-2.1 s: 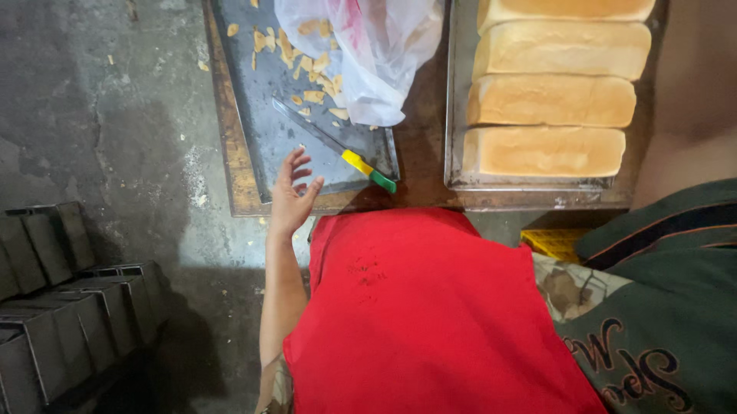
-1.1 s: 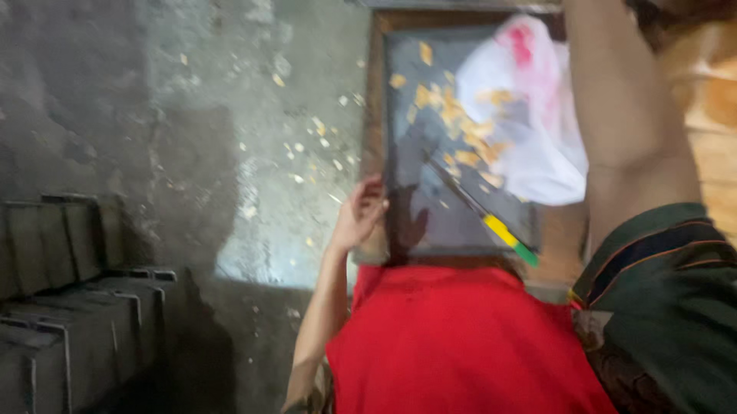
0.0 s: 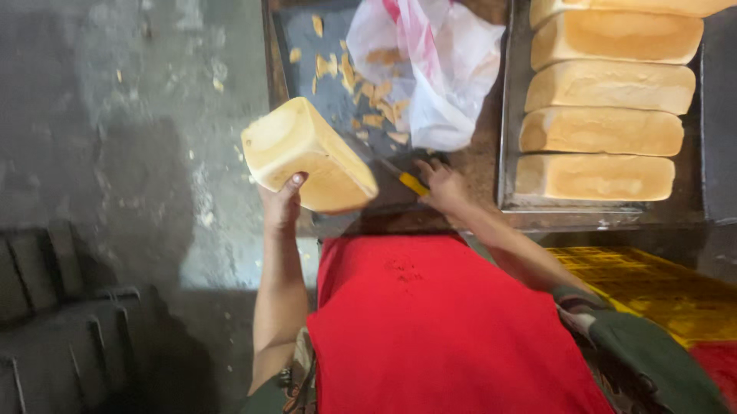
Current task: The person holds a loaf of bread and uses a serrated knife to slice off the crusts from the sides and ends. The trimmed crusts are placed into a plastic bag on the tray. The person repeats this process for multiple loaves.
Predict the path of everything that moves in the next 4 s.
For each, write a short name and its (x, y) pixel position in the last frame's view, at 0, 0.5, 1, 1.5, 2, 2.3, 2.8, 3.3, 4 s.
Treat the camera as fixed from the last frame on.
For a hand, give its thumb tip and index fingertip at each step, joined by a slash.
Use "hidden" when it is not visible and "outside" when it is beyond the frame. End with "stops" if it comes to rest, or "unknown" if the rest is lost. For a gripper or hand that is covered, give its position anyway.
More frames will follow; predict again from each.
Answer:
serrated knife with yellow-green handle: (394, 173) (368, 195) (327, 230) (348, 215) (361, 200) (359, 214) (354, 238) (389, 204) (365, 199)
pale golden bread loaf: (309, 155) (338, 183) (340, 196) (337, 199) (340, 197) (322, 191) (326, 188) (321, 193) (320, 197)
left hand: (305, 173)/(286, 143) (337, 211)/(304, 156) (340, 224)/(311, 163) (333, 224)/(309, 166) (337, 222)/(312, 168) (330, 203)/(288, 162) (336, 203)/(288, 169) (326, 214)/(286, 171) (318, 222)/(293, 171)
right hand: (416, 196)/(417, 161) (416, 170)/(410, 163) (375, 206)/(385, 198) (390, 197)/(402, 188) (398, 189)/(407, 181) (396, 194)/(405, 194) (392, 220)/(402, 214) (425, 195)/(430, 191) (403, 187)/(410, 182)

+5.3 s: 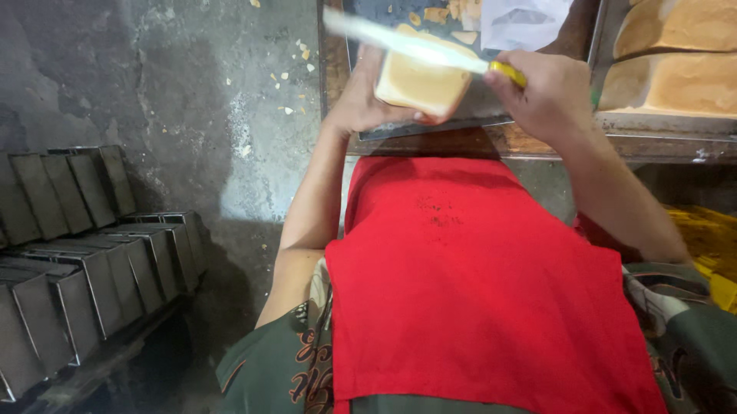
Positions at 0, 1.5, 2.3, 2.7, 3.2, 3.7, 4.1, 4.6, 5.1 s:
serrated knife with yellow-green handle: (461, 61) (535, 74) (463, 48) (457, 27) (475, 49) (492, 5) (427, 55) (441, 51) (474, 44)
pale golden bread loaf: (424, 76) (417, 70) (414, 75) (386, 64) (358, 43) (364, 93) (349, 84) stops
left hand: (419, 117)/(403, 32) (416, 104)/(397, 34) (363, 10)/(361, 10) (351, 57)/(371, 37) (297, 34)/outside (337, 41)/(383, 32) (349, 32)/(398, 28) (354, 33)/(401, 30) (353, 43)/(399, 41)
right hand: (490, 72)/(497, 66) (552, 91)/(566, 83) (440, 94)/(449, 64) (428, 59)/(432, 48) (454, 63)/(437, 65) (446, 25)/(451, 1) (458, 73)/(468, 71) (469, 72)/(485, 66) (495, 63)/(509, 61)

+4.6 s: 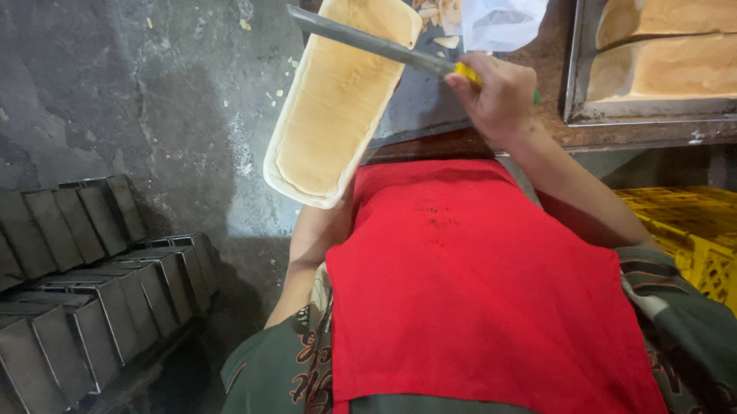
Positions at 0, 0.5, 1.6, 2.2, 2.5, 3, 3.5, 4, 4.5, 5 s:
serrated knife with yellow-green handle: (424, 61) (456, 51) (486, 76) (491, 70) (491, 72) (478, 52) (450, 45) (442, 61) (437, 87) (431, 73)
pale golden bread loaf: (342, 98) (344, 100) (367, 138) (367, 136) (367, 138) (368, 127) (365, 126) (354, 121) (355, 123) (360, 121)
left hand: (340, 51)/(384, 44) (340, 61)/(383, 55) (342, 98)/(381, 97) (342, 99)/(378, 96) (340, 99)/(379, 96) (336, 93)/(372, 91) (342, 95)/(382, 88) (335, 94)/(375, 83) (335, 93)/(376, 79) (336, 93)/(377, 77)
right hand: (453, 78)/(468, 72) (477, 68)/(491, 64) (516, 84)/(533, 61) (510, 79)/(525, 49) (505, 79)/(520, 46) (503, 68)/(517, 41) (472, 61)/(492, 44) (458, 71)/(462, 71) (448, 94)/(462, 91) (450, 83)/(464, 81)

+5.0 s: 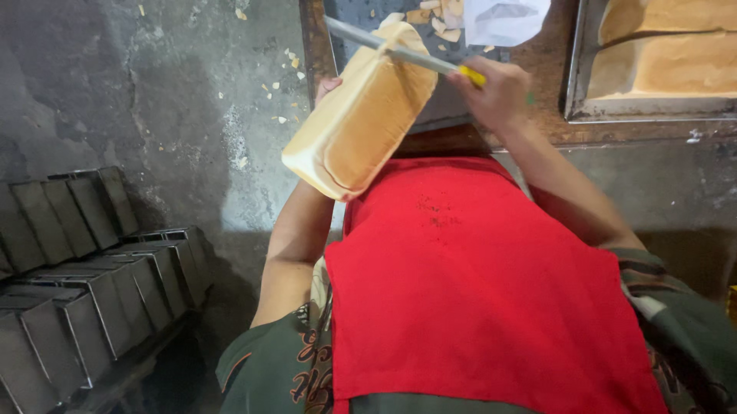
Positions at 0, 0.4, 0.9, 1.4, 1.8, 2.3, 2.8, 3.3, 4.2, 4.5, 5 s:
serrated knife with yellow-green handle: (435, 63) (475, 54) (466, 42) (451, 23) (483, 76) (454, 85) (447, 56) (473, 99) (469, 106) (448, 92) (481, 107)
pale golden bread loaf: (362, 110) (354, 100) (428, 70) (384, 70) (365, 64) (363, 70) (381, 72) (360, 60) (363, 63) (372, 60) (369, 63)
left hand: (337, 81)/(380, 65) (340, 57)/(368, 33) (403, 64)/(349, 21) (332, 64)/(379, 42) (305, 46)/(350, 23) (310, 46)/(347, 26) (334, 55)/(369, 40) (307, 43)/(346, 25) (309, 42)/(349, 24) (320, 45)/(359, 26) (316, 42)/(352, 26)
right hand: (455, 74)/(469, 73) (476, 69)/(464, 75) (466, 28)/(416, 18) (439, 30)/(432, 27) (524, 79)/(521, 74) (491, 83)/(497, 67) (483, 66)/(492, 46) (510, 100)/(515, 89) (500, 106)/(508, 89) (485, 105)/(488, 96) (510, 107)/(521, 92)

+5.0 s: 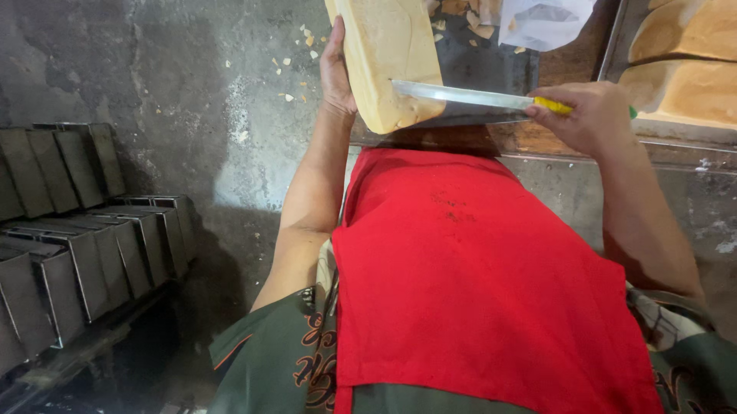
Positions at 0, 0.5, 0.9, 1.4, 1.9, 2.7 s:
serrated knife with yellow-green handle: (512, 101) (482, 94) (502, 106) (493, 71) (516, 72) (516, 72)
left hand: (337, 20)/(375, 8) (347, 23)/(388, 10) (340, 19)/(383, 6) (342, 21)/(383, 7) (364, 24)/(401, 19) (348, 27)/(384, 18)
right hand: (525, 111)/(538, 98) (500, 111)/(504, 101) (520, 117)/(530, 106) (510, 101)/(504, 103) (450, 86)/(454, 69) (499, 25)/(512, 21)

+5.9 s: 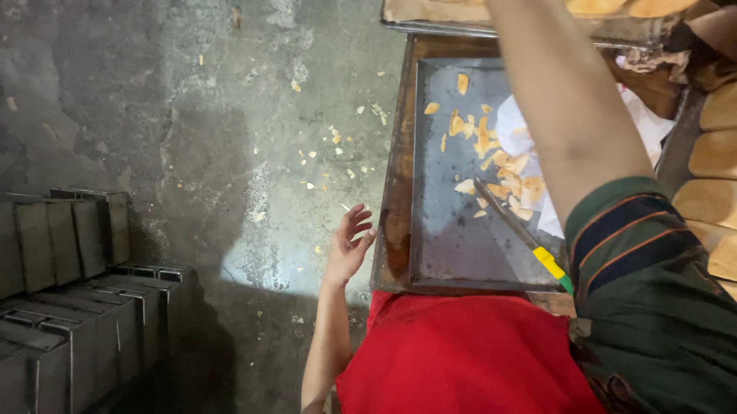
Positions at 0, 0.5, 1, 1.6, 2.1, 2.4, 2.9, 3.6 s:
serrated knife with yellow-green handle: (527, 239) (527, 239) (504, 262) (516, 287) (479, 338) (487, 324) (475, 313) (497, 309)
golden brown bread loaf: hidden (464, 64) (408, 283) (455, 332) (459, 334) (451, 325) (452, 330) (444, 326)
left hand: (374, 233)/(362, 206) (381, 215)/(368, 181) (413, 315)/(376, 261) (444, 360)/(425, 309) (440, 354)/(435, 308) (436, 348)/(424, 295) (435, 350)/(430, 306) (428, 346)/(422, 299)

